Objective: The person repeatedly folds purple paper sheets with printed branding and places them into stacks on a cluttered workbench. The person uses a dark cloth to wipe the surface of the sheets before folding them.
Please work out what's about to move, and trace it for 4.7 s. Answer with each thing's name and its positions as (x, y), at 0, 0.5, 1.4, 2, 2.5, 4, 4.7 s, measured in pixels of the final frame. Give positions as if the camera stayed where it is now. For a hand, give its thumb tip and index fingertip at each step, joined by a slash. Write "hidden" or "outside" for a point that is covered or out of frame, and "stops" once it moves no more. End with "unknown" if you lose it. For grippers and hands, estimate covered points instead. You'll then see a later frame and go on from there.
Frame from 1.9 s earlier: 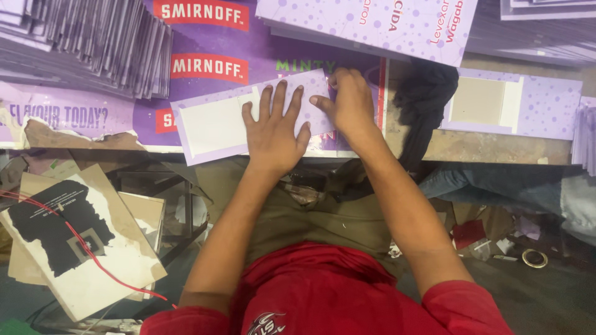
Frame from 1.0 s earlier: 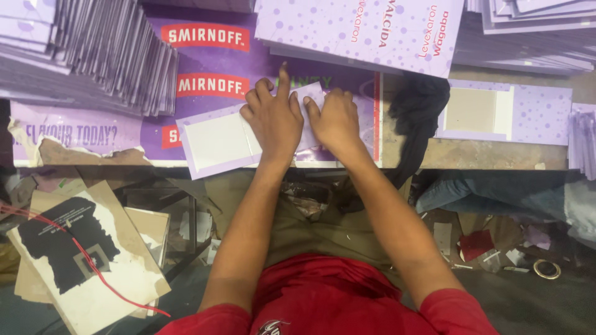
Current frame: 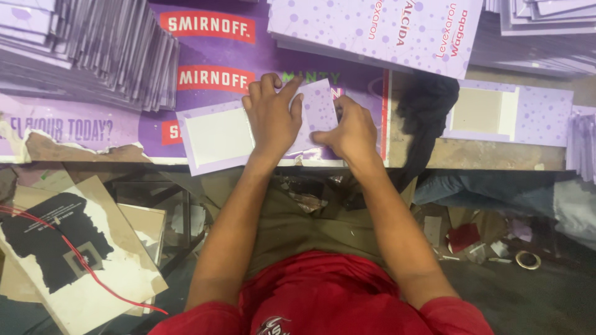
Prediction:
left hand: (300, 98)/(299, 79) (299, 98)/(297, 79) (301, 96)/(298, 78) (309, 97)/(312, 82) (305, 107)/(305, 84) (281, 115)/(265, 98) (272, 100)/(262, 91)
right hand: (314, 138)/(332, 109) (318, 140)/(338, 106) (320, 152)/(336, 126) (319, 131)/(339, 113) (312, 94)/(332, 90) (326, 119)/(324, 97) (287, 154)/(292, 137)

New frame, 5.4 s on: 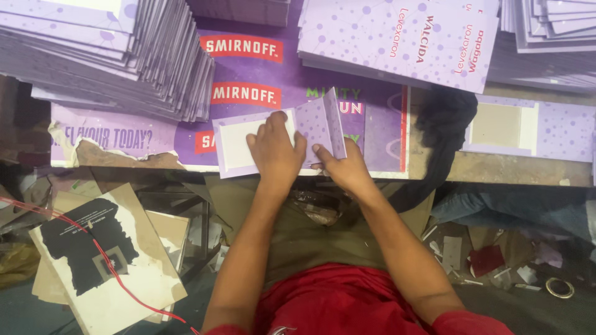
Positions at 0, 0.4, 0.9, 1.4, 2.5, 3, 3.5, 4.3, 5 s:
purple dotted folding sheet: (283, 138) (283, 144) (290, 149) (294, 167) (269, 177) (303, 162) (296, 147) (315, 133) (315, 133)
purple dotted folding sheet: (398, 35) (398, 35) (398, 35) (398, 35) (398, 35) (398, 35) (397, 26) (384, 83) (312, 126)
black cloth: (445, 128) (445, 128) (445, 128) (445, 128) (445, 128) (445, 128) (445, 128) (475, 101) (370, 179)
left hand: (298, 136)/(283, 116) (295, 116)/(287, 113) (280, 106)/(274, 110) (283, 192)/(279, 176) (192, 194)/(199, 168) (217, 175)/(211, 160) (317, 146)/(305, 120) (471, 161)/(477, 134) (366, 193)/(358, 172)
right hand: (315, 148)/(313, 148) (313, 150)/(315, 153) (318, 152)/(319, 149) (339, 179)/(337, 169) (361, 186)/(342, 174) (357, 180)/(350, 172) (482, 81)/(496, 80) (455, 147)/(443, 113) (373, 152)/(352, 146)

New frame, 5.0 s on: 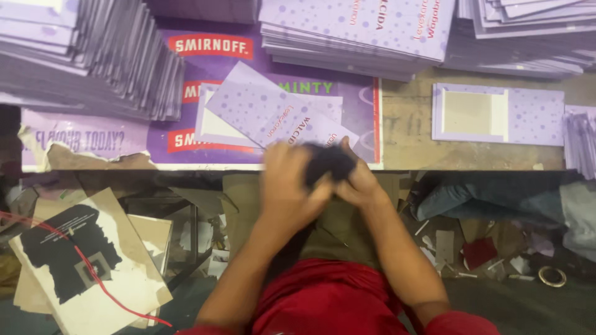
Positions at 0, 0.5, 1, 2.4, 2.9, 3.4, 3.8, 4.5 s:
purple dotted folding sheet: (279, 121) (284, 124) (327, 145) (265, 142) (264, 145) (261, 141) stops
black cloth: (326, 166) (280, 135) (231, 96) (214, 66) stops
left hand: (323, 180)/(313, 159) (259, 61)/(248, 61) (227, 15)/outside (302, 155)/(287, 109) (307, 157)/(298, 120) (295, 145)/(295, 116) stops
right hand: (340, 145)/(320, 139) (338, 144)/(311, 138) (369, 208)/(360, 179) (318, 129)/(329, 108) (309, 116)/(330, 101) (312, 159)/(340, 124) (318, 164)/(338, 134) (317, 163)/(343, 135)

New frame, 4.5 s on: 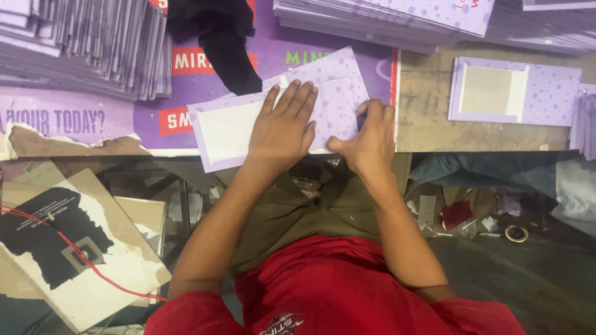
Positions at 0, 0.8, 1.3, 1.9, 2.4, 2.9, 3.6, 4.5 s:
purple dotted folding sheet: (275, 123) (266, 127) (273, 130) (283, 122) (280, 127) (288, 131) (291, 134) (303, 113)
left hand: (313, 125)/(312, 90) (310, 125)/(310, 90) (312, 125)/(300, 89) (300, 118)/(296, 93) (291, 116)/(276, 76) (288, 96)/(268, 65) (269, 92)/(260, 67) (313, 147)/(303, 76)
right hand: (332, 143)/(363, 112) (332, 146)/(361, 131) (330, 129)/(348, 110) (345, 121)/(350, 107) (308, 143)/(318, 120) (327, 133)/(325, 124) (310, 146)/(312, 124) (340, 120)/(343, 111)

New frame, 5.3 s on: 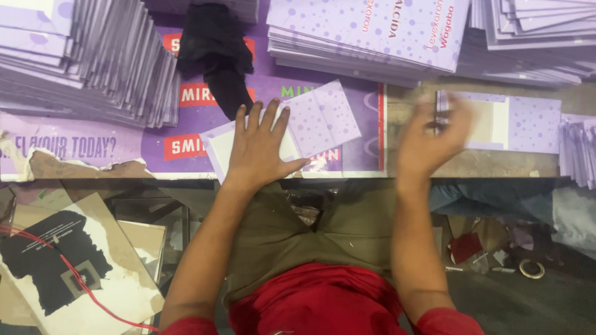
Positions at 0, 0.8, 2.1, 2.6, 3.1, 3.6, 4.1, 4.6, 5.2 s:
purple dotted folding sheet: (367, 24) (387, 26) (522, 162) (327, 145) (327, 144) (304, 161) (275, 126) (267, 127) (281, 143)
black cloth: (216, 56) (205, 34) (208, 35) (269, 85) (375, 159) (190, 154) (249, 123) (312, 183) (206, 70)
left hand: (304, 163)/(282, 111) (258, 32)/outside (234, 41)/(202, 25) (275, 100)/(248, 75) (386, 184)/(376, 161) (203, 150)/(181, 141) (293, 141)/(272, 124) (306, 199)/(309, 184) (314, 131)/(301, 95)
right hand: (422, 99)/(440, 92) (475, 65)/(467, 68) (550, 223)/(562, 191) (391, 158)/(384, 146) (389, 174)/(380, 154) (383, 180)/(376, 172) (339, 146)/(345, 124) (340, 139)/(352, 130) (339, 144)/(359, 119)

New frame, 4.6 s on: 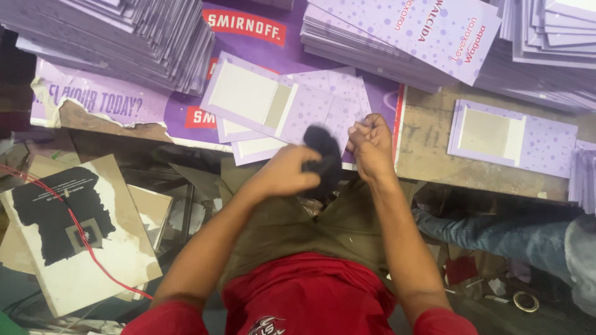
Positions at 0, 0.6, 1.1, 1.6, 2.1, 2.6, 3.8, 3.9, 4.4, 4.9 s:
purple dotted folding sheet: (284, 104) (295, 121) (295, 118) (296, 119) (294, 119) (296, 119) (297, 118) (301, 119) (293, 113) (293, 113)
black cloth: (321, 163) (239, 27) stops
left hand: (312, 179)/(317, 167) (329, 115)/(322, 77) (331, 126)/(333, 95) (326, 165)/(335, 99) (326, 162)/(334, 101) (326, 163)/(334, 101) (326, 160)/(335, 101) (332, 142)/(333, 96) (318, 110)/(315, 94) (301, 104)/(298, 98)
right hand: (352, 129)/(366, 121) (351, 133)/(374, 111) (328, 141)/(350, 112) (349, 132)/(379, 98) (347, 108)/(370, 100) (340, 148)/(367, 131) (345, 163)/(374, 140) (354, 155)/(379, 137) (327, 139)/(335, 112) (337, 130)/(349, 107)

